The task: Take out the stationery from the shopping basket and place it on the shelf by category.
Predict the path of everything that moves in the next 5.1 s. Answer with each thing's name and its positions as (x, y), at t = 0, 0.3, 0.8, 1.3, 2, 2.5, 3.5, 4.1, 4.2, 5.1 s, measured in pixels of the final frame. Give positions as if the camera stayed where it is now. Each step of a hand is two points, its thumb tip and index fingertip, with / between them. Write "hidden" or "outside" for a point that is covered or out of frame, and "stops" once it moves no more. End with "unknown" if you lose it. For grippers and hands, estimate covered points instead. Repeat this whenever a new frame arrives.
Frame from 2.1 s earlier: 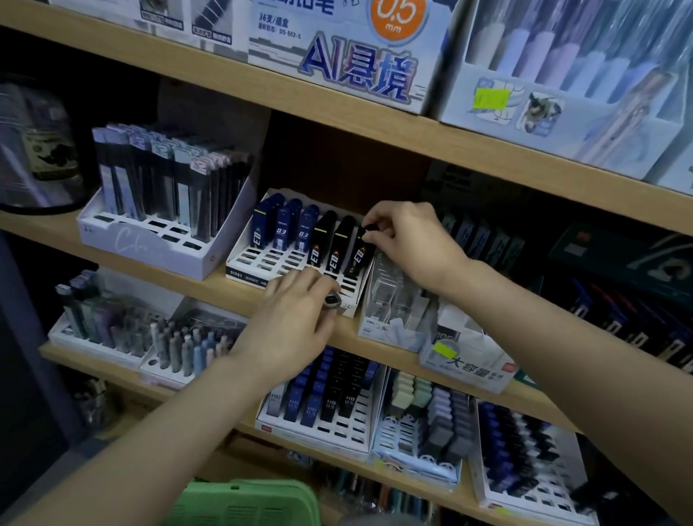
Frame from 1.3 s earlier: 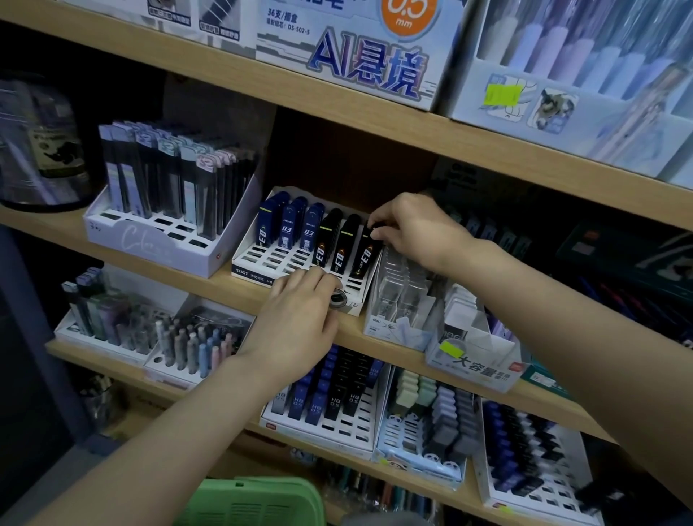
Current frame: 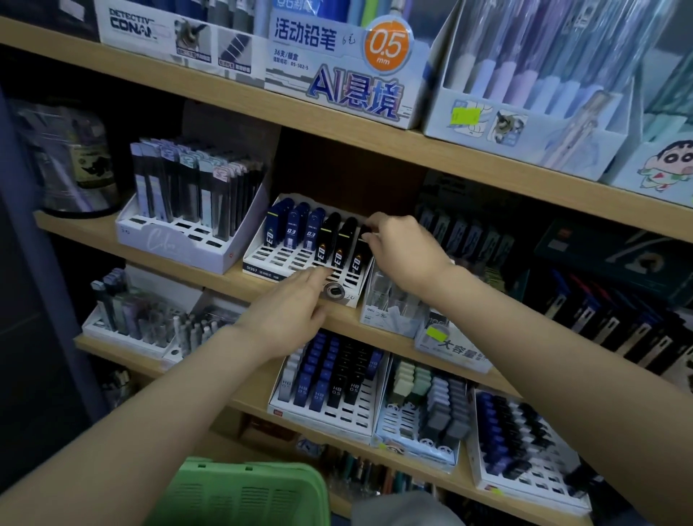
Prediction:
left hand: (331, 298)/(335, 261) (252, 362)/(251, 354) outside outside outside outside outside outside outside outside
right hand: (365, 230)/(367, 223) (308, 312)/(313, 300) outside/(221, 524) outside outside outside outside outside outside outside

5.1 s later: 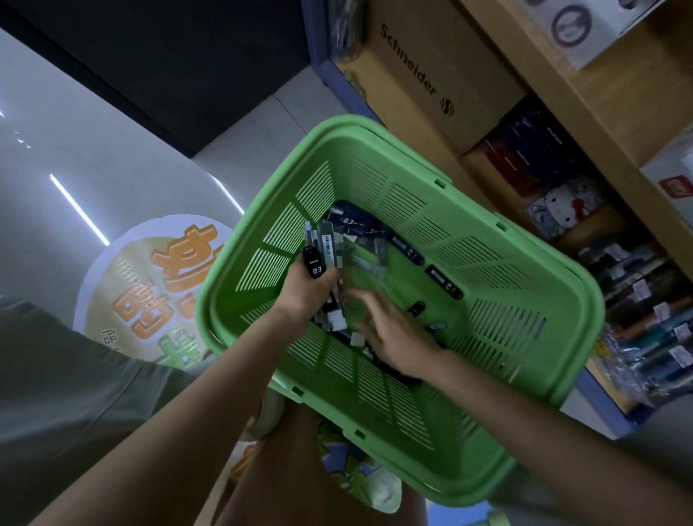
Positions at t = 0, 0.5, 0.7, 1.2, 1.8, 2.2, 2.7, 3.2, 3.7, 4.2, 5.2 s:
clear plastic lead case: hidden hidden hidden (383, 268) (461, 257) outside hidden hidden hidden hidden hidden
white-capped lead case: (350, 336) (350, 336) (356, 343) (368, 281) (435, 279) (597, 327) hidden hidden hidden hidden hidden
long pale blue lead case: (329, 266) (326, 270) (333, 272) (336, 280) (395, 269) (532, 326) hidden hidden hidden hidden hidden
black 0.3 lead case: (316, 271) (312, 271) (319, 273) (320, 282) (391, 271) (530, 302) hidden hidden hidden hidden hidden
left hand: (342, 269)/(333, 261) (333, 267)/(331, 260) (342, 270)/(337, 262) (342, 281)/(337, 272) (444, 266)/(415, 252) (648, 317)/(590, 270) unknown
right hand: (351, 324)/(346, 279) (370, 361)/(373, 332) (367, 345)/(375, 340) (374, 285)/(377, 292) (456, 272)/(431, 290) outside unknown

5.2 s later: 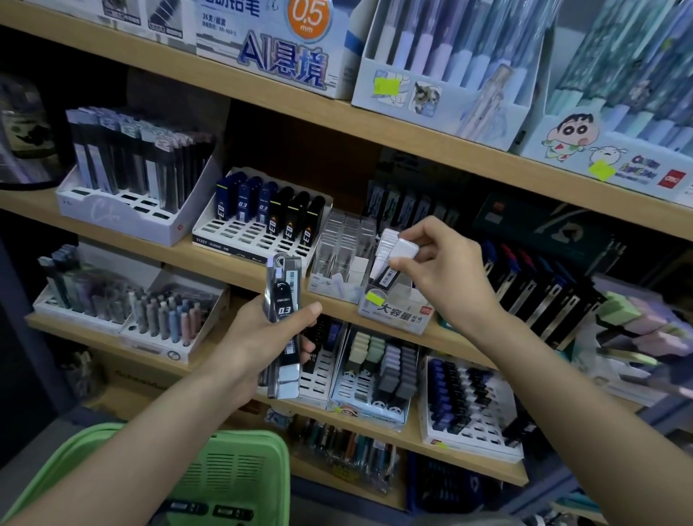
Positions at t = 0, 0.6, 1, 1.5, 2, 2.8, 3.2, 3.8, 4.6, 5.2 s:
white-capped lead case: (394, 267) (386, 266) (380, 280) (380, 280) (380, 280) hidden hidden hidden hidden hidden
long pale blue lead case: (291, 328) (299, 334) (306, 353) (267, 324) (100, 300) (104, 148) (110, 156) (123, 169) (85, 173) (85, 173)
long pale blue lead case: hidden hidden hidden (240, 369) (82, 349) (23, 339) (34, 342) (43, 337) outside (3, 249)
black 0.3 lead case: (285, 311) (294, 314) (296, 339) (217, 336) (59, 313) outside (13, 317) (21, 312) outside outside
left hand: (320, 304)/(311, 303) (331, 305)/(321, 308) (332, 332)/(334, 336) (250, 316)/(259, 320) (108, 295)/(109, 304) (29, 285)/(45, 296) (38, 292)/(58, 304) (51, 290)/(64, 304) outside/(9, 278) outside/(11, 284)
right hand: (389, 256)/(400, 242) (374, 271)/(379, 244) (306, 303)/(314, 327) (275, 277)/(269, 300) (117, 298)/(123, 304) (117, 113)/(127, 108) (120, 119)/(129, 120) (130, 153)/(141, 126) outside/(22, 319) (5, 239)/(26, 225)

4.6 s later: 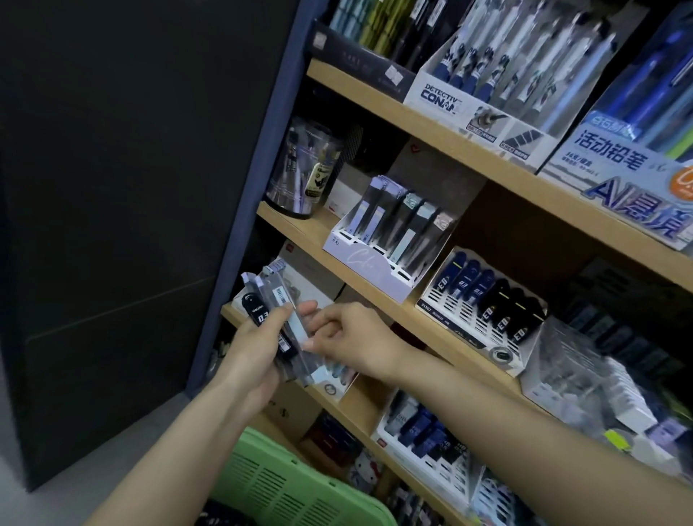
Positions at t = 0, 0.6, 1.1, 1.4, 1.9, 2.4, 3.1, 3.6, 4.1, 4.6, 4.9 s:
long pale blue lead case: (292, 323) (346, 287) (405, 215) (403, 218) (398, 216) (394, 223) (393, 224) (398, 229) stops
long purple-capped lead case: hidden hidden (285, 302) (295, 306) (299, 307) (297, 306) (293, 303) (304, 319) (346, 328) (392, 330) (455, 347)
black 0.3 lead case: (264, 321) (267, 317) (277, 317) (287, 321) (292, 321) (291, 320) (286, 315) (290, 320) (300, 352) (317, 366) (379, 356)
purple-capped lead case with sticker: hidden hidden hidden hidden hidden hidden hidden (279, 289) (316, 328) (326, 337) (368, 349)
left hand: (293, 301)/(319, 303) (299, 297)/(310, 305) (303, 301)/(309, 308) (311, 305)/(316, 317) (318, 307)/(320, 319) (315, 308)/(317, 318) (313, 300)/(311, 319) (322, 298)/(329, 315) (338, 340)/(348, 355) (355, 353)/(359, 376) (407, 357)/(401, 374)
right hand: (300, 342)/(306, 336) (353, 280)/(358, 270) (415, 197)/(414, 203) (405, 202)/(417, 200) (398, 203)/(411, 204) (396, 205)/(407, 184) (399, 212)/(410, 176) (316, 288)/(305, 308) (375, 277)/(344, 292) (389, 326)/(396, 301) (460, 346)/(459, 343)

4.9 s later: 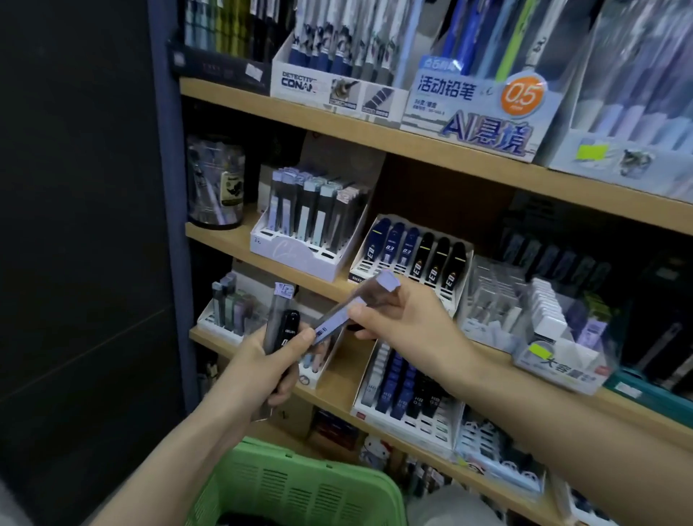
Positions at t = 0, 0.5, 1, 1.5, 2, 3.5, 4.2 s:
long purple-capped lead case: (352, 307) (330, 200) (293, 196) (294, 195) (273, 186) (269, 206) (270, 204)
black 0.3 lead case: (288, 334) (264, 308) (232, 297) (237, 298) (234, 300) (206, 311) (228, 289)
purple-capped lead case with sticker: (275, 331) (252, 304) (217, 295) (222, 299) (219, 301) (188, 300) (203, 311)
left hand: (312, 328)/(316, 345) (267, 290)/(271, 300) (234, 286)/(240, 298) (238, 291)/(244, 299) (235, 293)/(243, 297) (206, 294)/(217, 301) (218, 289)/(238, 298)
right hand: (348, 304)/(348, 303) (338, 179)/(345, 170) (285, 173)/(288, 156) (286, 173)/(296, 160) (268, 160)/(276, 152) (273, 180)/(273, 165) (229, 266)/(221, 267)

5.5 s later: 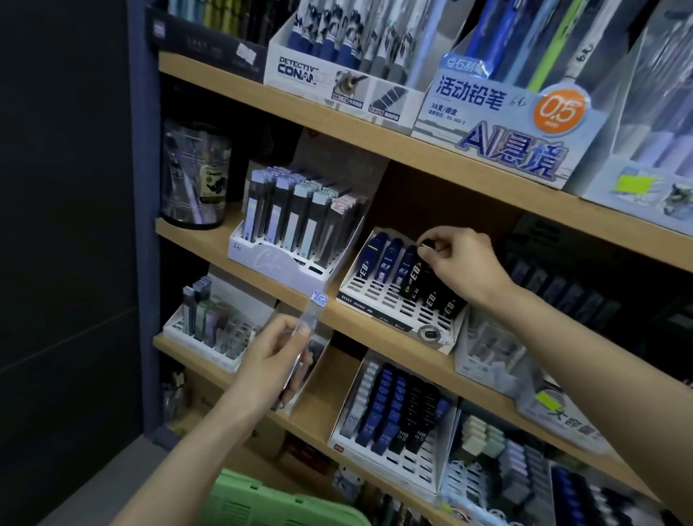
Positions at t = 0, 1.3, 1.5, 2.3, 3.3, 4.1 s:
black 0.3 lead case: (418, 270) (419, 287) (420, 286) hidden hidden hidden
purple-capped lead case with sticker: (303, 338) (325, 352) (326, 352) (331, 277) (269, 209) (268, 205)
left hand: (308, 323)/(306, 347) (332, 341)/(332, 357) (333, 341)/(334, 356) (296, 292)/(297, 304) (242, 257)/(257, 233) (239, 269)/(254, 239)
right hand: (422, 244)/(415, 244) (420, 268)/(418, 270) (422, 268)/(419, 258) (337, 267)/(334, 265) (262, 201)/(267, 175) (274, 186)/(275, 166)

